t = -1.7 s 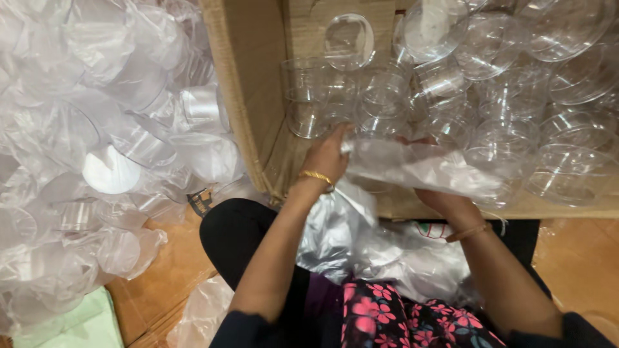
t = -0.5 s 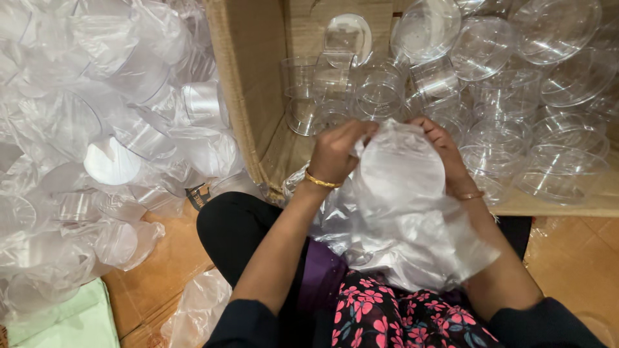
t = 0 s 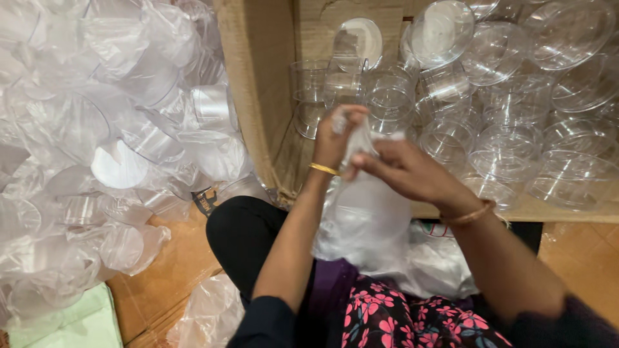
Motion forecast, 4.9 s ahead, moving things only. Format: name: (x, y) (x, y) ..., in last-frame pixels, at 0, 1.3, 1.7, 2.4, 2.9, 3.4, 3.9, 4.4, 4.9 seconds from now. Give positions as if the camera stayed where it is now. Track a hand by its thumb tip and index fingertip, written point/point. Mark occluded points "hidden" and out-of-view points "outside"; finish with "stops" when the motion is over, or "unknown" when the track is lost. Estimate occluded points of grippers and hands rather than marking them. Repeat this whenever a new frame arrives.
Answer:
bunch of thin plastic bags: (334, 227) (349, 198) (344, 203) (340, 190) (358, 179) (356, 184) (353, 180) (364, 172) (357, 178)
clear plastic container: (343, 89) (343, 89) (343, 89) (343, 89) (384, 97) (401, 124) (140, 137) (113, 187) (86, 236)
thin clear plastic bag: hidden hidden (361, 161) (366, 120) (388, 125) (399, 140) (145, 131) (117, 182) (86, 238)
left hand: (356, 115)/(362, 110) (351, 127)/(349, 126) (332, 118)/(338, 125) (322, 114)/(312, 102) (347, 81)/(354, 75) (373, 83)/(371, 77) (325, 83)/(338, 78) (324, 83)/(348, 89) (343, 108)/(340, 110)
right hand: (358, 150)/(361, 164) (369, 135)/(366, 133) (390, 123)/(384, 130) (364, 59)/(359, 54) (414, 77)/(415, 74) (416, 79)/(396, 84) (117, 70)/(135, 63) (337, 98)/(341, 76) (372, 115)/(373, 115)

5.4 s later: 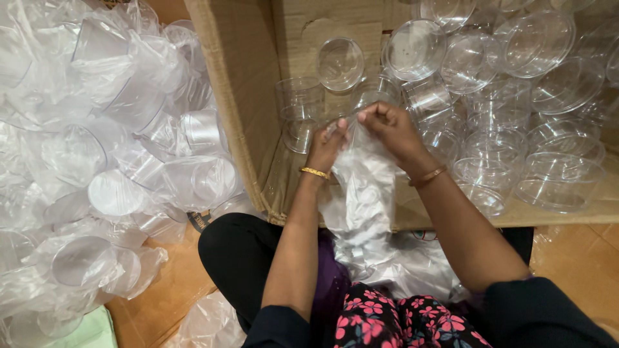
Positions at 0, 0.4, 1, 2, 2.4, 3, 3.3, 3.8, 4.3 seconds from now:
bunch of thin plastic bags: (363, 189) (368, 209) (350, 182) (347, 175) (386, 179) (366, 168) (364, 166) (365, 173) (362, 181)
clear plastic container: (376, 97) (376, 97) (372, 99) (374, 111) (325, 176) hidden hidden hidden hidden
thin clear plastic bag: hidden (384, 161) (368, 149) (396, 126) (320, 179) hidden hidden hidden hidden
left hand: (340, 121)/(345, 134) (342, 130)/(336, 137) (346, 111)/(345, 98) (348, 88)/(346, 90) (344, 106)/(351, 108) (328, 99)/(352, 106) (328, 107)/(346, 107) (340, 117)/(347, 126) (365, 130)/(354, 128)
right hand: (362, 122)/(363, 128) (451, 120)/(439, 133) (400, 119)/(397, 107) (419, 74)/(386, 88) (336, 127)/(319, 134) (308, 39)/(294, 30) (357, 124)/(357, 115) (368, 113)/(364, 119) (464, 131)/(454, 129)

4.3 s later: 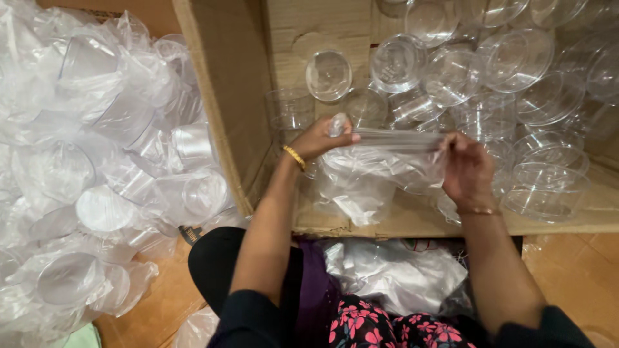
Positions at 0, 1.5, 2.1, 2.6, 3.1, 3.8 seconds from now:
bunch of thin plastic bags: (356, 189) (337, 161) (351, 128) (337, 198) (345, 173) (342, 177)
clear plastic container: (364, 109) (348, 97) (341, 183) (39, 85) hidden hidden
thin clear plastic bag: (392, 157) (368, 90) (341, 182) (37, 81) hidden hidden
left hand: (358, 139)/(347, 136) (319, 84)/(309, 73) (352, 86)/(351, 82) (326, 111)/(339, 110) (315, 112)/(343, 111) (332, 125)/(336, 127)
right hand: (454, 139)/(445, 138) (356, 97)/(368, 72) (355, 132)/(339, 146) (110, 28)/(114, 20) (348, 119)/(345, 103) (360, 131)/(355, 126)

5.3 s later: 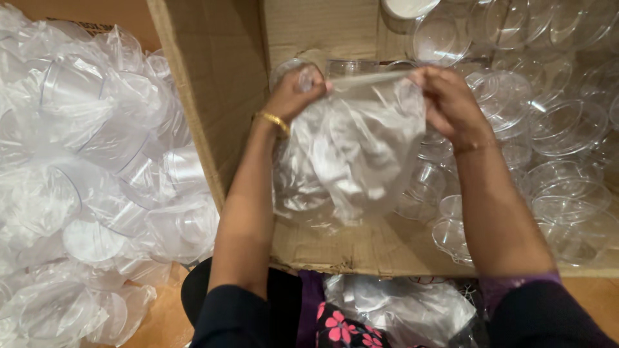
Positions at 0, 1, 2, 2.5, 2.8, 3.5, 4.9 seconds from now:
bunch of thin plastic bags: (319, 164) (334, 170) (337, 202) (357, 180) (357, 181) (346, 185) (337, 195)
clear plastic container: (352, 75) (344, 111) (19, 130) hidden hidden hidden hidden
clear plastic container: (348, 117) (348, 117) (348, 117) (348, 117) (348, 117) (348, 117) (383, 182)
thin clear plastic bag: (366, 135) (375, 117) (38, 112) hidden hidden hidden hidden
thin clear plastic bag: hidden hidden hidden hidden hidden (365, 151) (392, 186)
left hand: (328, 84)/(315, 86) (312, 97)/(303, 88) (324, 126)/(321, 111) (319, 127)/(338, 122) (330, 133)/(333, 129) (328, 133)/(317, 138) (352, 137)/(359, 133)
right hand: (418, 72)/(411, 73) (363, 88)/(362, 78) (47, 84)/(51, 89) (342, 136)/(337, 120) (355, 137)/(354, 134) (418, 123)/(409, 125) (383, 155)/(361, 149)

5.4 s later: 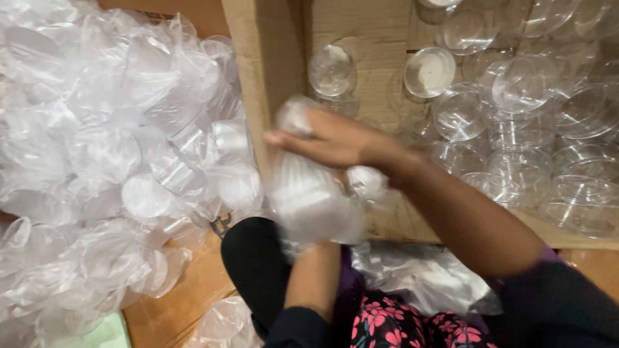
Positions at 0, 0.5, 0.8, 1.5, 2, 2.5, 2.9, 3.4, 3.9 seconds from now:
bunch of thin plastic bags: (368, 184) (379, 168) (371, 175) (357, 196) (344, 169) (356, 188) (353, 182) (348, 183) (360, 179)
clear plastic container: (332, 113) (332, 113) (332, 113) (332, 113) (332, 113) (362, 146) (365, 141) (363, 133) (373, 147)
thin clear plastic bag: hidden hidden hidden (387, 176) (344, 137) (368, 152) (367, 146) (396, 132) (397, 144)
left hand: (353, 123)/(365, 121) (350, 118)/(371, 119) (355, 128)/(366, 122) (347, 157)/(338, 167) (314, 103)/(313, 111) (346, 115)/(342, 118) (340, 115)/(340, 114) (337, 122)/(337, 126) (342, 132)/(343, 133)
right hand: (277, 138)/(290, 147) (349, 75)/(338, 73) (378, 147)/(376, 144) (456, 150)/(439, 159) (365, 110)/(354, 93) (402, 133)/(393, 123) (389, 119)/(387, 118) (418, 108)/(395, 96) (412, 133)/(400, 108)

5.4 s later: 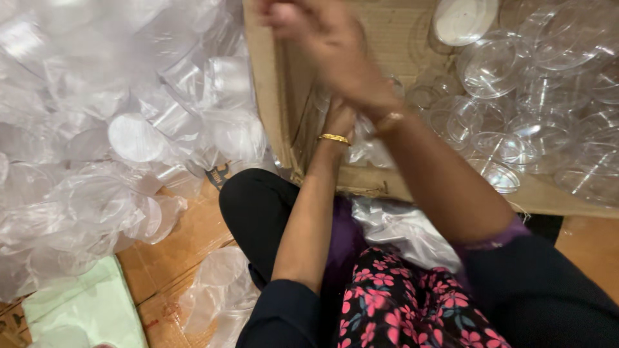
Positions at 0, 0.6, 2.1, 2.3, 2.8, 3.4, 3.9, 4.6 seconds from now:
bunch of thin plastic bags: (366, 145) (379, 139) (364, 138) (365, 142) (370, 151) (356, 140) (362, 147) (385, 168)
clear plastic container: hidden hidden hidden hidden hidden hidden (385, 131) (409, 128)
thin clear plastic bag: hidden hidden (380, 123) (382, 126) (400, 131) (360, 122) (369, 112) (424, 132)
left hand: (358, 80)/(369, 69) (366, 96)/(370, 88) (332, 81)/(339, 96) (334, 79)/(342, 91) (360, 106)/(345, 117) (331, 89)/(331, 86) (343, 100)/(344, 101) (377, 130)/(374, 125)
right hand: (290, 17)/(273, 4) (389, 106)/(388, 108) (429, 98)/(417, 116) (450, 97)/(436, 107) (468, 124)/(471, 127) (392, 118)/(374, 108) (404, 108)/(384, 86) (430, 119)/(424, 114)

